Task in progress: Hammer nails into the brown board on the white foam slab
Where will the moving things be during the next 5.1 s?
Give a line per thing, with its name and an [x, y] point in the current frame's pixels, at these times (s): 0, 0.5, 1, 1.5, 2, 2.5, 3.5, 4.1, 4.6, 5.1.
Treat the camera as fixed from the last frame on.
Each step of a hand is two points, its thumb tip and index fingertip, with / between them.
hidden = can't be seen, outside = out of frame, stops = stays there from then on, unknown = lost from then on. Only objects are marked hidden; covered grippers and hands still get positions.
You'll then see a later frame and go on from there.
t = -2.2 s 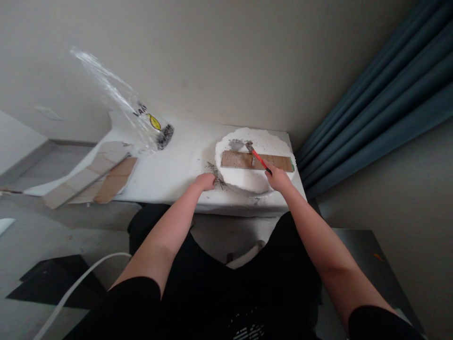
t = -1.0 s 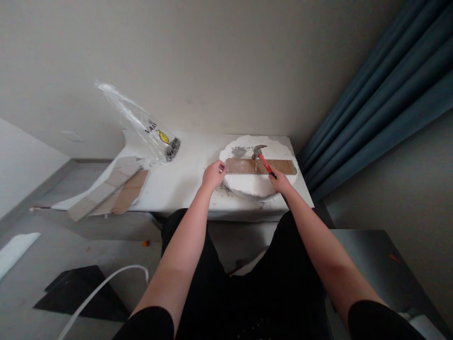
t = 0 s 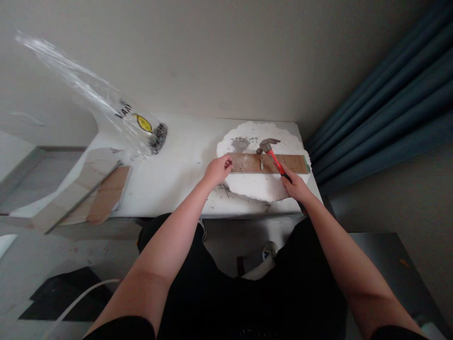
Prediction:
red-handled claw hammer: [276, 161] [275, 160] [275, 161] [275, 161] [275, 161] [258, 162] [257, 162] [255, 164] [251, 169] [251, 173]
left hand: [231, 167]/[233, 164] [232, 167]/[233, 165] [232, 167]/[233, 166] [232, 167]/[234, 165] [233, 167]/[235, 165] [233, 168]/[233, 156] [233, 169]/[233, 157] [234, 173]/[234, 159] [233, 170]/[232, 158] [219, 169]/[218, 157]
right hand: [281, 178]/[279, 163] [281, 178]/[279, 163] [282, 178]/[279, 163] [282, 178]/[278, 163] [281, 177]/[278, 162] [275, 184]/[268, 166] [270, 185]/[263, 166] [268, 186]/[261, 168] [266, 188]/[258, 172] [265, 191]/[258, 175]

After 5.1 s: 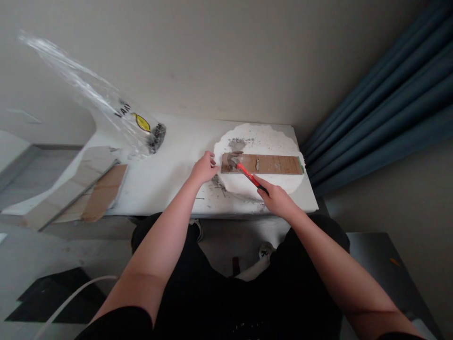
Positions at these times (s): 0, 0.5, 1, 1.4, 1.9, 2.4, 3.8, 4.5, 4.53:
red-handled claw hammer: [246, 173] [247, 173] [254, 170] [252, 171] [252, 172] [258, 168] [255, 170] [254, 163] [254, 162]
small steel nail: hidden hidden hidden hidden [223, 158] [232, 165] stops
left hand: [216, 169]/[215, 157] [213, 185]/[214, 184] [217, 190]/[217, 188] [209, 180]/[211, 178] [226, 159]/[222, 159] [232, 169]/[232, 168] stops
right hand: [260, 190]/[253, 175] [260, 191]/[254, 176] [265, 189]/[259, 173] [264, 189]/[258, 174] [263, 190]/[257, 175] [268, 186]/[263, 172] [266, 187]/[260, 174] [266, 183]/[260, 166] [266, 183]/[260, 166]

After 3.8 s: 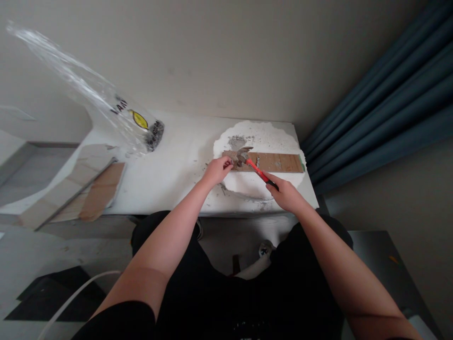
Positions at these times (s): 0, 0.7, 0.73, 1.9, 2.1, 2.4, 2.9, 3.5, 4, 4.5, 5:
left hand: [233, 167]/[232, 167] [231, 166]/[233, 165] [232, 166]/[233, 165] [227, 167]/[228, 158] [219, 163]/[219, 155] [212, 166]/[212, 159] [215, 183]/[215, 180] [215, 181]/[216, 178] [215, 179]/[215, 177] [228, 164]/[228, 164] [233, 166]/[233, 164]

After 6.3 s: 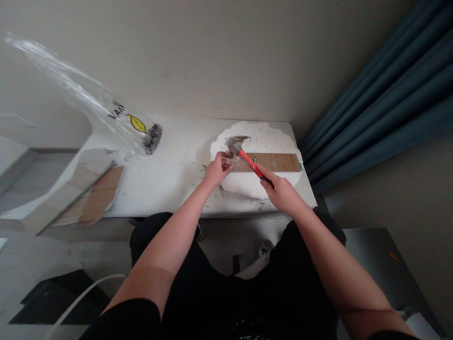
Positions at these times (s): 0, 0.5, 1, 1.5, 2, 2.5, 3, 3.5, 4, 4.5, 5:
red-handled claw hammer: [248, 161] [249, 160] [248, 160] [249, 163] [247, 164] [248, 164] [248, 165] [247, 169] [243, 172] [254, 163] [261, 166]
left hand: [231, 168]/[227, 159] [230, 168]/[227, 158] [230, 168]/[227, 157] [230, 168]/[228, 157] [230, 169]/[229, 158] [231, 168]/[229, 168] [231, 168]/[228, 168] [231, 169]/[228, 169] [215, 163]/[216, 153] [202, 176]/[205, 173] [211, 185]/[212, 184]
right hand: [262, 183]/[256, 166] [261, 183]/[255, 165] [262, 183]/[255, 165] [263, 184]/[256, 167] [263, 185]/[255, 168] [263, 185]/[256, 168] [262, 184]/[255, 168] [261, 186]/[255, 171] [259, 189]/[252, 174] [267, 182]/[262, 167] [271, 181]/[267, 168]

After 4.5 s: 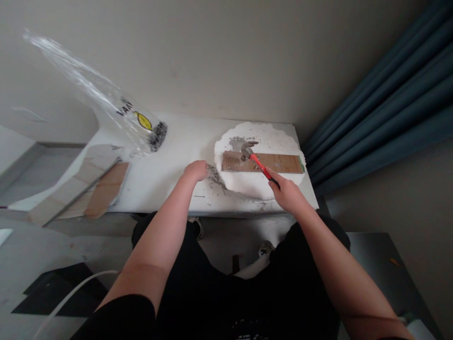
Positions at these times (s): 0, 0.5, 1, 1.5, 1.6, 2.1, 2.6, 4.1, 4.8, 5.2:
left hand: [205, 175]/[208, 172] [214, 184]/[215, 183] [209, 172]/[210, 171] [235, 167]/[237, 167] [236, 167]/[239, 165] [235, 167]/[238, 162] [236, 167]/[238, 165] [235, 169]/[233, 155] stops

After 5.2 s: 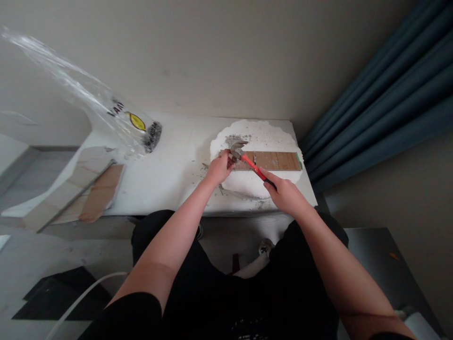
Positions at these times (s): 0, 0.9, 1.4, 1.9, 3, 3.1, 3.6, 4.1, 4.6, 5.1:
left hand: [233, 167]/[232, 154] [232, 168]/[230, 149] [233, 168]/[232, 148] [235, 165]/[234, 166] [235, 167]/[234, 169] [235, 167]/[234, 169] [235, 167]/[234, 169] [234, 167]/[234, 170] [227, 168]/[228, 159] [207, 167]/[207, 161]

